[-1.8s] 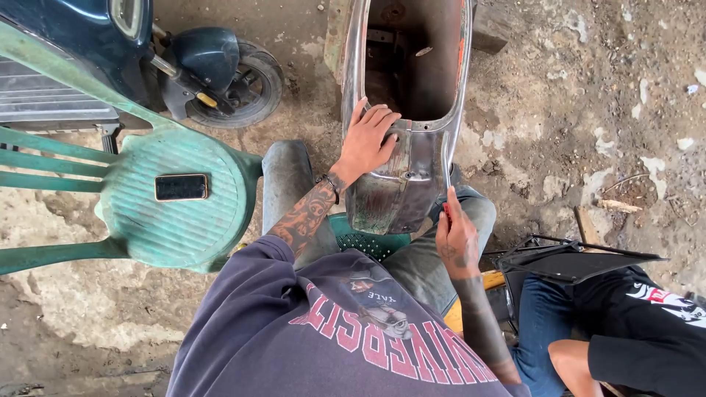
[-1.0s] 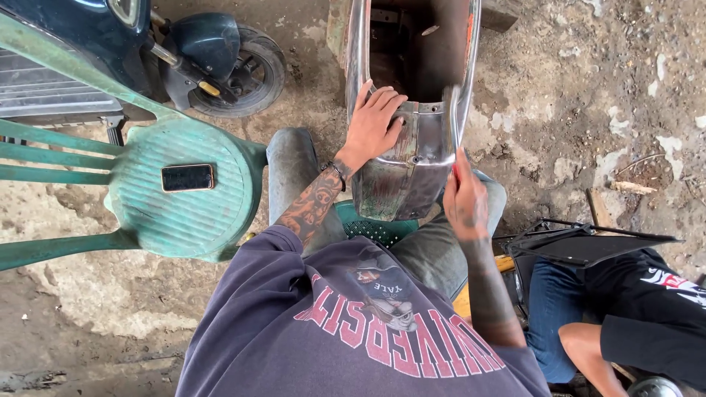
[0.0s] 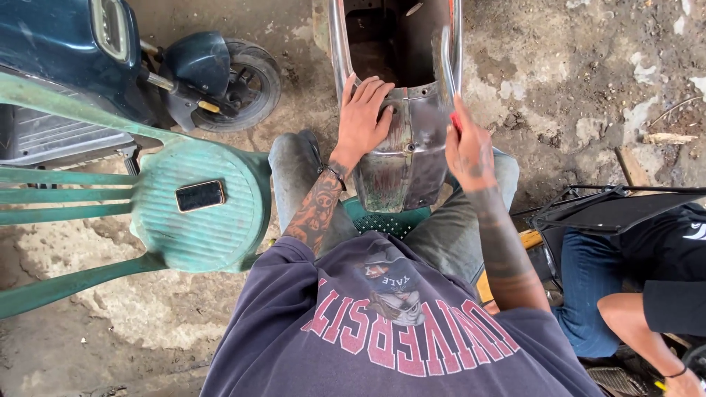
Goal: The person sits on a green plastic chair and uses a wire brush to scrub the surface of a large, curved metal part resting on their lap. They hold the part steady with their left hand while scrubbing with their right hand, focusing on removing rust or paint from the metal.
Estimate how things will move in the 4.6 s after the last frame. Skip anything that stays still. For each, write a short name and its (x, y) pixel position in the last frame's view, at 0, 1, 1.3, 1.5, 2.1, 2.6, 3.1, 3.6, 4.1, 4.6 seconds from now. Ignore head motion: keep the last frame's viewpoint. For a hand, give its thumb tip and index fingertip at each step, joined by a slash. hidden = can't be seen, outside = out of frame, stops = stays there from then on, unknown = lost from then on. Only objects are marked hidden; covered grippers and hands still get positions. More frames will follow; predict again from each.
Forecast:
wire brush with red handle: (448, 77) (447, 116) (442, 78) (449, 128) (448, 109) (445, 75) (523, 138) (524, 163) (543, 153) (553, 143)
left hand: (389, 104)/(392, 85) (389, 104)/(391, 85) (388, 105)/(391, 84) (389, 104)/(392, 84) (389, 103)/(391, 83) (388, 104)/(391, 84) (389, 105)/(391, 86) (428, 125)/(446, 104) (451, 78)/(458, 40) (453, 104)/(492, 60)
right hand: (451, 125)/(458, 95) (453, 162)/(458, 133) (446, 126)/(452, 95) (453, 175)/(459, 142) (451, 157)/(460, 128) (449, 122)/(455, 91) (524, 175)/(533, 147) (529, 202)/(535, 174) (543, 195)/(555, 164) (548, 184)/(561, 156)

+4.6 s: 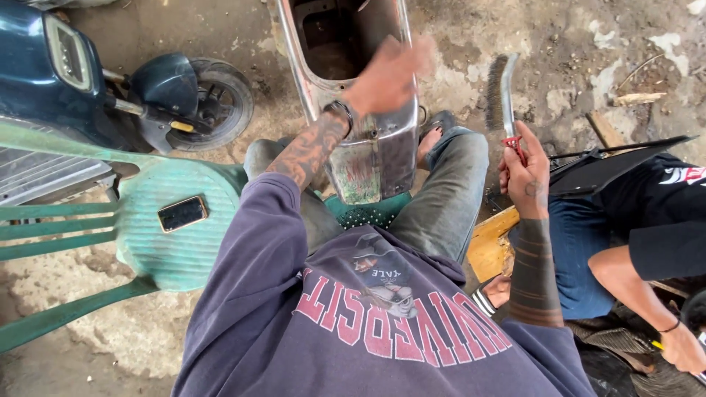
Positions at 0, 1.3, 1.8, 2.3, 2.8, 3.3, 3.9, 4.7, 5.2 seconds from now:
wire brush with red handle: (506, 108) (482, 108) (400, 84) (415, 91) (453, 74) (432, 80) (416, 89) (408, 97) (410, 93)
left hand: (409, 85)/(436, 36) (390, 70)/(391, 30) (336, 102)/(336, 77) stops
right hand: (508, 148)/(517, 119) (484, 150)/(491, 123) (415, 123)/(410, 98) (431, 128)/(424, 103) (458, 116)/(465, 89) (441, 122)/(448, 94) (433, 128)/(432, 104) (428, 131)/(424, 109) (432, 126)/(425, 100)

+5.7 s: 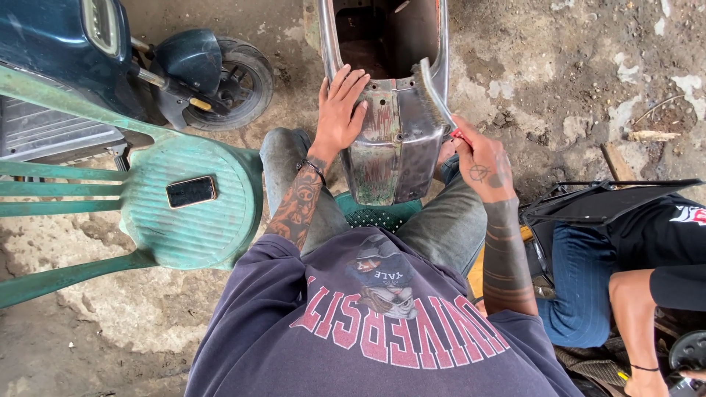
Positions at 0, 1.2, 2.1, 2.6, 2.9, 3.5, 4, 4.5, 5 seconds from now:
wire brush with red handle: (438, 104) (435, 86) (435, 72) (434, 114) (435, 71) (439, 57) (436, 65) (436, 111) (436, 122)
right hand: (460, 141)/(456, 115) (441, 129)/(446, 101) (443, 97)/(439, 135) (431, 155)/(440, 123) (440, 87)/(438, 136) (444, 73)/(436, 114) (434, 105)/(449, 78) (432, 153)/(444, 124) (431, 167)/(444, 138)

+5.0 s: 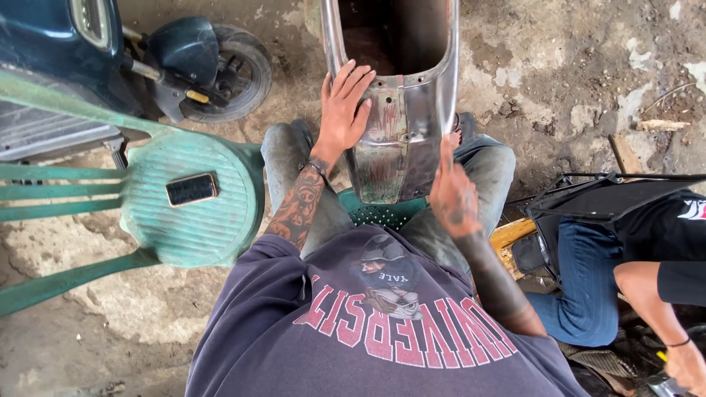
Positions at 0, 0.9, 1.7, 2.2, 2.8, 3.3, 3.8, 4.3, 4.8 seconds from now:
wire brush with red handle: (441, 121) (506, 109) (455, 159) (409, 51) (443, 153) (429, 98) (425, 95) (430, 161) (407, 83)
right hand: (436, 168)/(449, 138) (502, 150)/(516, 113) (479, 200)/(472, 172) (421, 103)/(417, 71) (457, 194)/(457, 167) (443, 145)/(444, 119) (437, 144)/(440, 115) (444, 205)/(445, 174) (419, 131)/(422, 100)

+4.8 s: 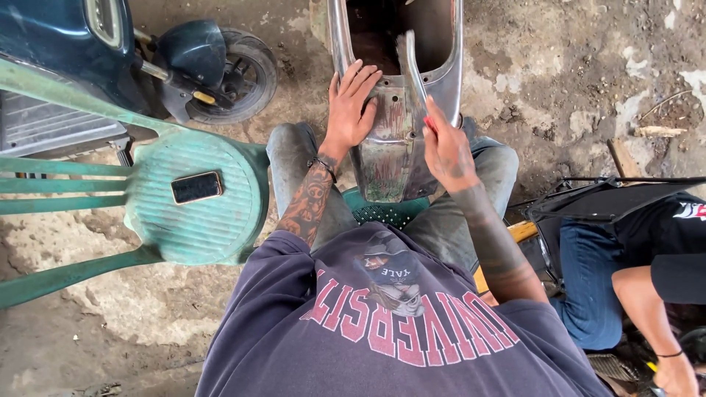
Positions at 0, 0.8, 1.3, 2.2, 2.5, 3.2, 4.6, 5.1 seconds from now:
wire brush with red handle: (416, 79) (426, 118) (419, 73) (429, 126) (417, 68) (423, 104) (417, 78) (428, 83)
right hand: (428, 126)/(430, 97) (437, 165)/(441, 138) (428, 122)/(432, 93) (435, 172)/(440, 145) (424, 117)/(429, 89) (426, 151)/(434, 124) (422, 126)/(430, 95) (434, 128)/(440, 98)

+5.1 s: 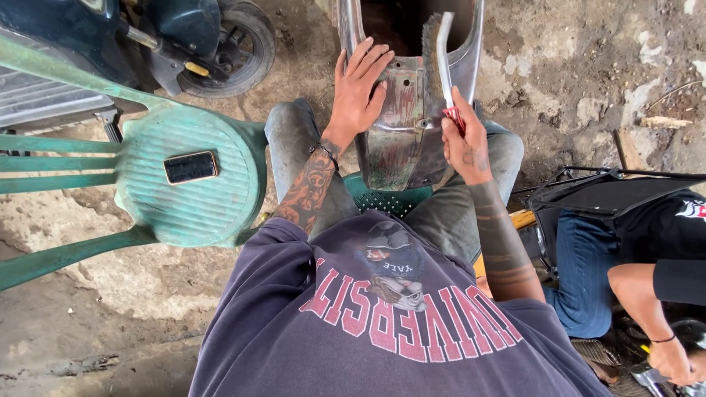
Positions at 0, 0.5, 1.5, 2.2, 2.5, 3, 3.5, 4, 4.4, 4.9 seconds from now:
wire brush with red handle: (443, 71) (441, 60) (464, 117) (465, 111) (467, 27) (473, 86) (481, 58) (464, 49) (473, 42) (465, 49)
right hand: (447, 120)/(456, 87) (442, 107)/(452, 77) (470, 161)/(475, 128) (466, 160)/(476, 128) (467, 85)/(477, 47) (476, 135)/(483, 103) (478, 108)/(490, 79) (468, 103)/(476, 73) (472, 95)/(483, 63) (466, 104)/(473, 70)

